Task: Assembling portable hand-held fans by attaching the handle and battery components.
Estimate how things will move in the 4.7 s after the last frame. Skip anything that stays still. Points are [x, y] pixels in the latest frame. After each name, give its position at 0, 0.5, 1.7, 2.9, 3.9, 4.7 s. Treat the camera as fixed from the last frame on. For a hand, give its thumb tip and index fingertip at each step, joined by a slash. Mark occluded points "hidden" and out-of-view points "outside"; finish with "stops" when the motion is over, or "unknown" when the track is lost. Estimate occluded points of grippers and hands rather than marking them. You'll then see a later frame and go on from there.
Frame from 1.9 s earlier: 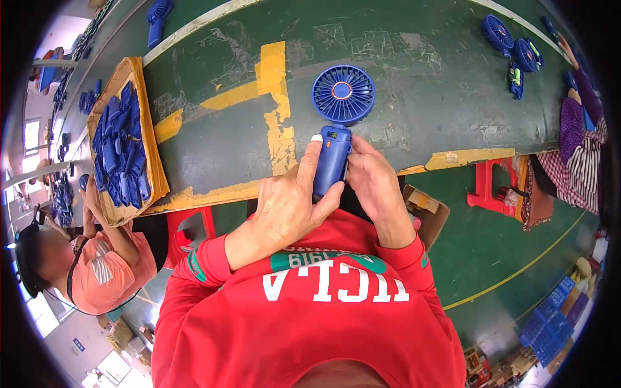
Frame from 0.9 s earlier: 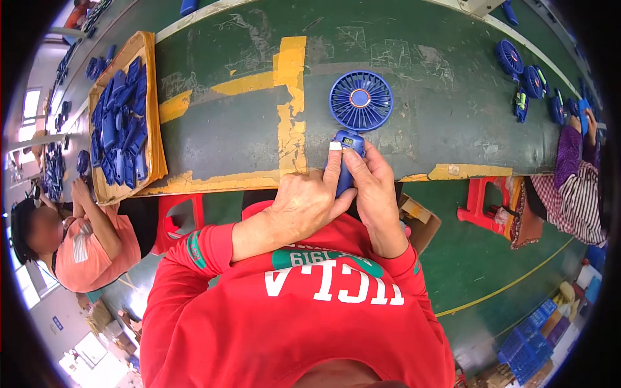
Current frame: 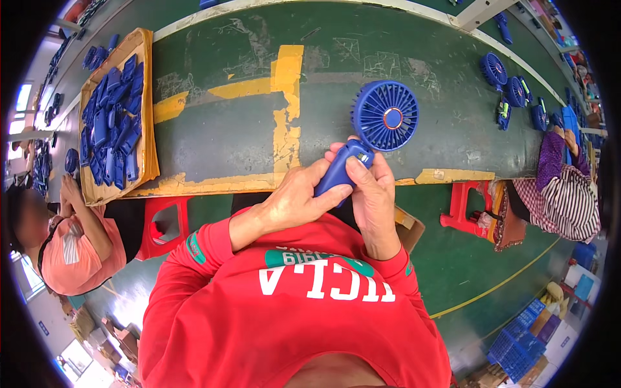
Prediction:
blue hand-held fan: [369, 142] outside outside hidden hidden hidden
blue hand-held fan: hidden outside outside [313, 106] [332, 150] [340, 133]
left hand: [345, 192]/[332, 179] [285, 17]/[273, 13] outside [282, 70]/[305, 57] [329, 126]/[330, 111] [330, 154]/[332, 137]
right hand: [355, 162]/[352, 138] [398, 185]/[391, 190] [449, 134]/[450, 134] [354, 150]/[325, 145] [333, 167]/[321, 163] [344, 144]/[331, 149]

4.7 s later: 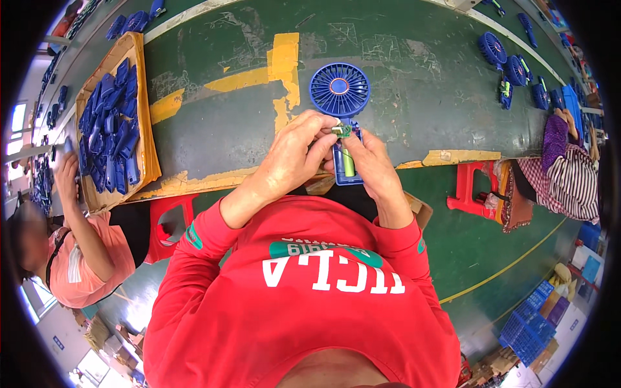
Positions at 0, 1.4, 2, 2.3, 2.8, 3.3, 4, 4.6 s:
left hand: [333, 139]/[335, 121] [329, 131]/[325, 129] [323, 146]/[341, 124] [326, 152]/[347, 128] [329, 147]/[344, 130] [342, 157]/[350, 140] [331, 144]/[324, 144] [330, 171]/[331, 162]
right hand: [347, 128]/[334, 135] [358, 126]/[338, 127] [350, 136]/[336, 130] [344, 144]/[335, 128] [352, 135]/[339, 129] [352, 124]/[342, 128] stops

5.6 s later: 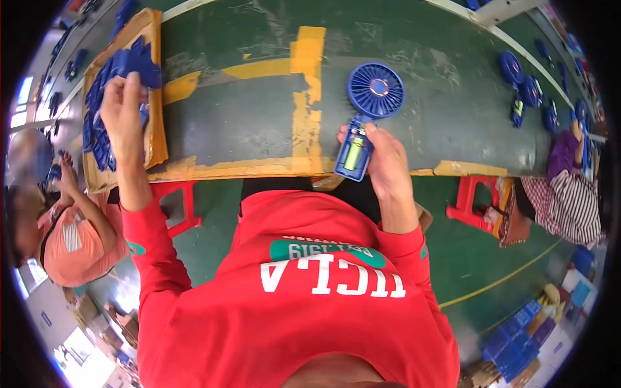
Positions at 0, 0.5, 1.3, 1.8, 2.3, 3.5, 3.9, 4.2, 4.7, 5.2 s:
blue hand-held fan: [367, 116] [377, 121] [379, 118] [376, 118] [372, 118] [377, 122] [394, 133] [397, 135] [408, 135] [393, 120]
blue fan handle cover: [124, 64] [300, 123] [348, 152] [348, 153] [349, 154] [352, 155] [364, 161] [364, 162] [379, 163] [363, 152]
left hand: [140, 76]/[144, 83] [277, 143]/[267, 128] [348, 178]/[332, 130] [350, 179]/[338, 131] [350, 182]/[338, 134] [354, 172]/[336, 157] [365, 184]/[345, 175] [366, 183]/[346, 171] [374, 189]/[352, 159] [366, 169]/[354, 169]
right hand: [371, 125]/[355, 125] [373, 130]/[358, 130] [371, 148]/[355, 129] [368, 157]/[355, 128] [365, 157]/[355, 126] [371, 144]/[357, 128] [381, 155]/[375, 126] [382, 152]/[373, 128] [383, 167]/[378, 135] [383, 139]/[373, 118]

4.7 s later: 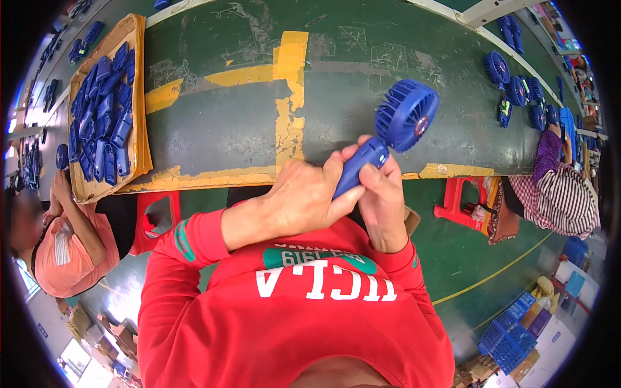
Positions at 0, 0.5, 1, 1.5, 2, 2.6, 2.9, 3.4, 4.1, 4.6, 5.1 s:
blue hand-held fan: [387, 139] [371, 124] [375, 84] [384, 71] outside outside outside outside outside outside hidden
blue fan handle cover: [360, 167] [344, 157] [345, 122] [343, 105] hidden hidden hidden hidden hidden hidden hidden
blue hand-held fan: hidden hidden hidden outside outside outside outside [424, 49] [327, 96] [326, 101] [351, 140]
left hand: [356, 194]/[332, 164] [346, 174]/[335, 174] [328, 111]/[354, 143] [331, 87]/[350, 110] outside outside outside [421, 19]/outside [289, 37]/[310, 40] [307, 52]/[318, 51] [354, 97]/[348, 87]
right hand: [363, 171]/[357, 139] [362, 144]/[352, 122] [385, 114]/[358, 96] [369, 106]/[352, 91] [362, 110]/[354, 102] [346, 117]/[344, 105] [352, 111]/[347, 100] [364, 115]/[375, 88] [329, 157]/[311, 147] [371, 139]/[338, 143] [335, 161]/[329, 154]

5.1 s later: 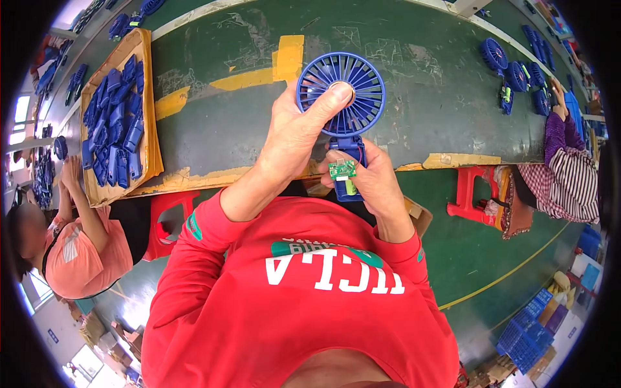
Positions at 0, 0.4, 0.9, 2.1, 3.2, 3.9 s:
left hand: [344, 86]/[340, 79] [339, 90]/[339, 87] [339, 149]/[342, 132] [334, 132]/[331, 131] [332, 135]/[342, 124] [328, 139]/[341, 124]
right hand: [335, 152]/[329, 146] [338, 140]/[328, 146] [346, 131]/[335, 131] [363, 128]/[342, 129] [360, 130]/[342, 131] [344, 146]/[337, 130]

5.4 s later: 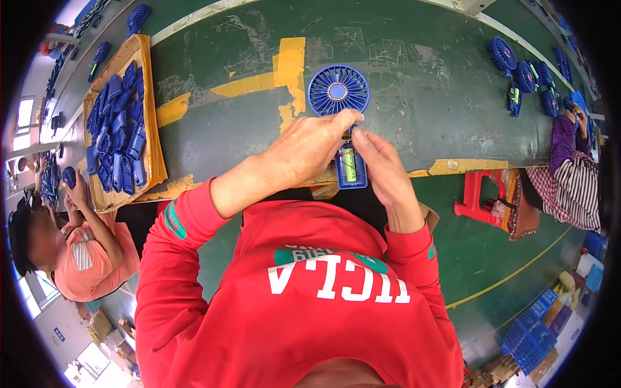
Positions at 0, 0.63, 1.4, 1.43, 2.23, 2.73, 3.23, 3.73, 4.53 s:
blue hand-held fan: [343, 118] [354, 123] [366, 121] [366, 121] [357, 121] [355, 120] [351, 121] stops
blue fan handle cover: hidden hidden hidden hidden [290, 139] [301, 138] [337, 154] stops
left hand: [339, 139]/[355, 118] [339, 155]/[333, 152] [207, 124]/[203, 125] [176, 121]/[173, 121] [288, 144]/[283, 116] [292, 161]/[277, 135] [335, 182]/[317, 131] [339, 181]/[324, 131] [333, 183]/[322, 135]
right hand: [353, 136]/[342, 132] [359, 132]/[349, 134] [369, 130]/[358, 130] unknown

